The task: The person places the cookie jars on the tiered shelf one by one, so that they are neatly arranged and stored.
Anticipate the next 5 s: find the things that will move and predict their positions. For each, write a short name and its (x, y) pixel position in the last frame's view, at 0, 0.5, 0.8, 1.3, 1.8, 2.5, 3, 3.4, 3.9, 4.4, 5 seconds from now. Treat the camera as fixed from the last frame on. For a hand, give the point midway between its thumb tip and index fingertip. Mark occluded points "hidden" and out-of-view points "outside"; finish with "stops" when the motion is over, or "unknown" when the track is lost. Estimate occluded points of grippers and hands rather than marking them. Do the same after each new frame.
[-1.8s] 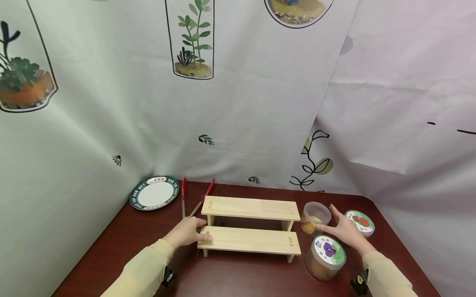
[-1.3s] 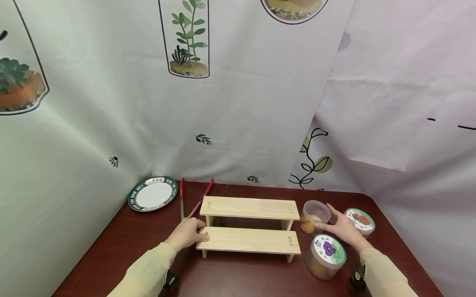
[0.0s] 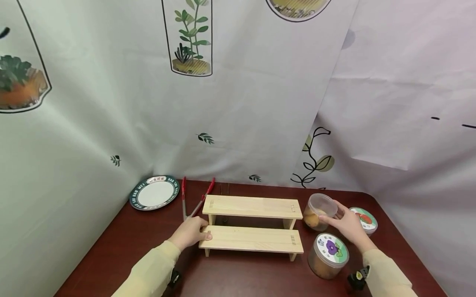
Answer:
open clear cookie jar: (320, 212) (324, 200) (318, 197) (294, 193) (272, 191) (242, 192) (237, 194) stops
right hand: (326, 209) (333, 198) (324, 195) (299, 189) (275, 187) (240, 189) (235, 190) (234, 189) (241, 187) (260, 190) (290, 195)

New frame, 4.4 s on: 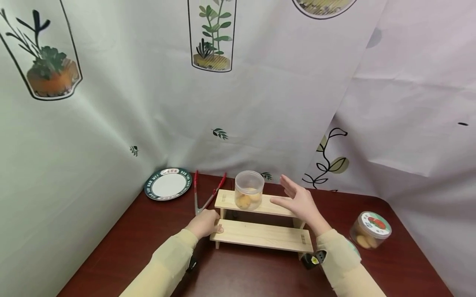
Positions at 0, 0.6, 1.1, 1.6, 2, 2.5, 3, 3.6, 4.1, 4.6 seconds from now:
right hand: (273, 188) (303, 194) (330, 203) (350, 210) (364, 214) (384, 221) (394, 226) (392, 229) (385, 229) (382, 229)

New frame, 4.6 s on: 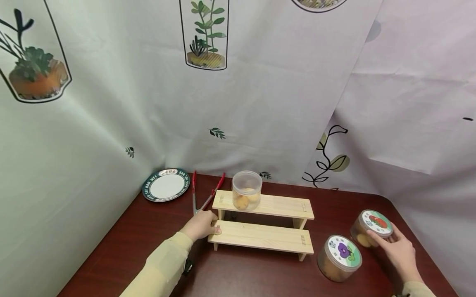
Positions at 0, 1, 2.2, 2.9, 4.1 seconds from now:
cookie jar with red-picture lid: (371, 229) (364, 224) (346, 210) (328, 204) (289, 195)
right hand: (384, 229) (377, 223) (355, 208) (337, 201) (292, 192)

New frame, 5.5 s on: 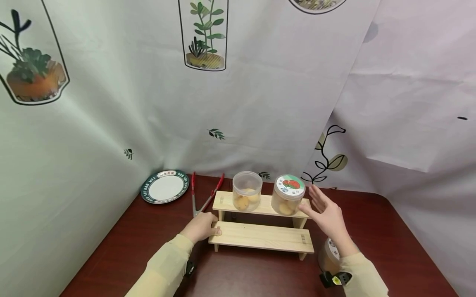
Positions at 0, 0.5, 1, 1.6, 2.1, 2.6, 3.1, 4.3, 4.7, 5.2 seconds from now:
cookie jar with purple-picture lid: (330, 257) (330, 257) (330, 257) (330, 257) (330, 257) (330, 257) (346, 261) (351, 251) (345, 248) (330, 246)
right hand: (305, 197) (322, 207) (338, 216) (351, 234) (355, 246) (349, 253) (347, 256) (348, 245) (343, 242) (325, 240)

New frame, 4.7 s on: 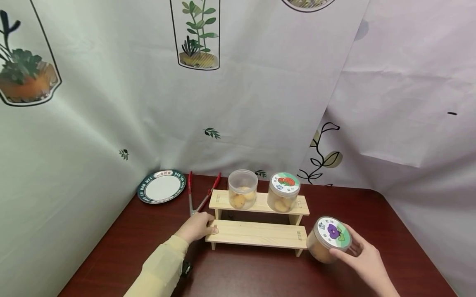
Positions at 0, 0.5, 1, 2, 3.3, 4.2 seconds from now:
cookie jar with purple-picture lid: (329, 240) (314, 239) (298, 236) (267, 228) (243, 226) (243, 227)
right hand: (337, 238) (320, 236) (304, 233) (270, 225) (243, 222) (243, 223)

